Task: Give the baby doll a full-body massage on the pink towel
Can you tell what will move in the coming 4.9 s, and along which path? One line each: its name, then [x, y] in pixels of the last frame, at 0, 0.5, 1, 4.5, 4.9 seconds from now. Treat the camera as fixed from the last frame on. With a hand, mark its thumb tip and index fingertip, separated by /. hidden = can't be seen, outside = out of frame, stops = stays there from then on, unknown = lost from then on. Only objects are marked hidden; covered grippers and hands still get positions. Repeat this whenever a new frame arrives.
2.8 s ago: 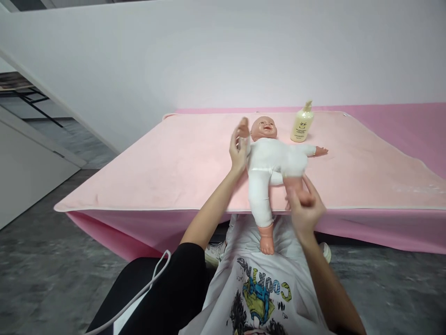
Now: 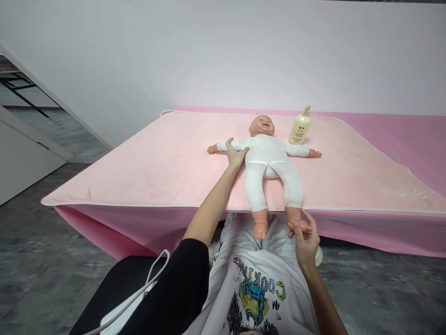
left hand: [247, 150]/[233, 139] [233, 146]/[219, 137] [218, 145]/[197, 144] unknown
right hand: [294, 222]/[301, 211] [336, 226]/[324, 221] [296, 154]/[294, 153] [286, 149]/[285, 147] [286, 149]/[285, 147]

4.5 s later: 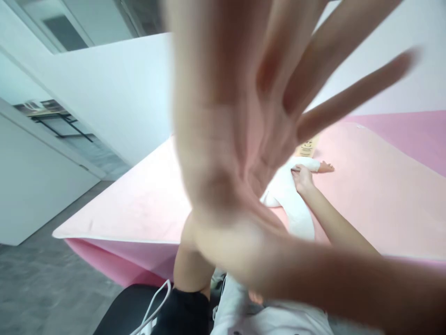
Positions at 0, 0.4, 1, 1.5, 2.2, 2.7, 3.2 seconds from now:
baby doll with white cloth body: [280, 186] [268, 184] stops

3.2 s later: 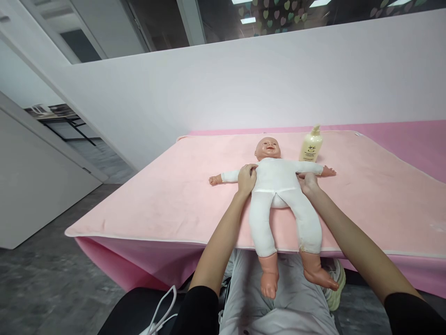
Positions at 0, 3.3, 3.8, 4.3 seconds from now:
left hand: [253, 170]/[258, 168] [253, 170]/[258, 168] [254, 170]/[259, 167] [240, 168]/[235, 172]

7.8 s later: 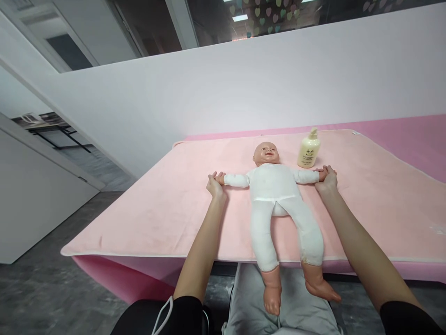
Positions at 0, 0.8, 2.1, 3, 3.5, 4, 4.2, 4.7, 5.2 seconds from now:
right hand: [326, 166]/[325, 169] [340, 167]/[326, 169] [327, 167]/[328, 171] [325, 168]/[327, 171] [325, 168]/[327, 170] [333, 167]/[326, 169] [336, 168]/[329, 170] [340, 168]/[330, 171] [340, 169]/[330, 171]

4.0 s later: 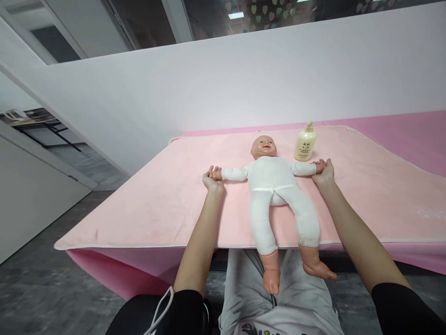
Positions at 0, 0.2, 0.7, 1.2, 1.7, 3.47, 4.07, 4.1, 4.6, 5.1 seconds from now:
left hand: [209, 172]/[212, 166] [207, 172]/[211, 165] [206, 171]/[211, 167] [212, 169]/[212, 170] [218, 164]/[212, 163] [215, 167]/[218, 169] [209, 169]/[216, 166] stops
right hand: [328, 159]/[322, 161] [331, 159]/[324, 162] [335, 160]/[326, 163] [335, 161]/[325, 162] [334, 160]/[325, 163] [326, 158]/[323, 162] [336, 161]/[326, 162] [337, 162]/[326, 162] [337, 161]/[325, 161] [333, 165]/[325, 161]

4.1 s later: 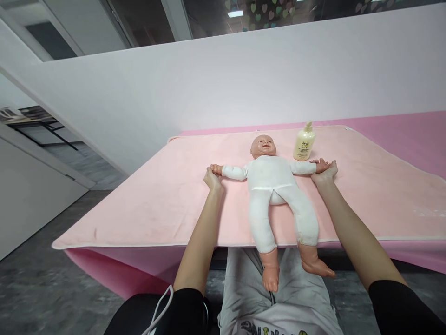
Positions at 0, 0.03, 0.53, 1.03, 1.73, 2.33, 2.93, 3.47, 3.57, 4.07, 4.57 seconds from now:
right hand: [335, 161]/[325, 162] [336, 161]/[325, 162] [336, 161]/[324, 161] [332, 165]/[324, 161] [325, 163]/[322, 161] [332, 157]/[321, 160] [335, 161]/[323, 163] [331, 157]/[322, 162] [326, 156]/[321, 162] [328, 157]/[321, 161] [333, 160]/[322, 161]

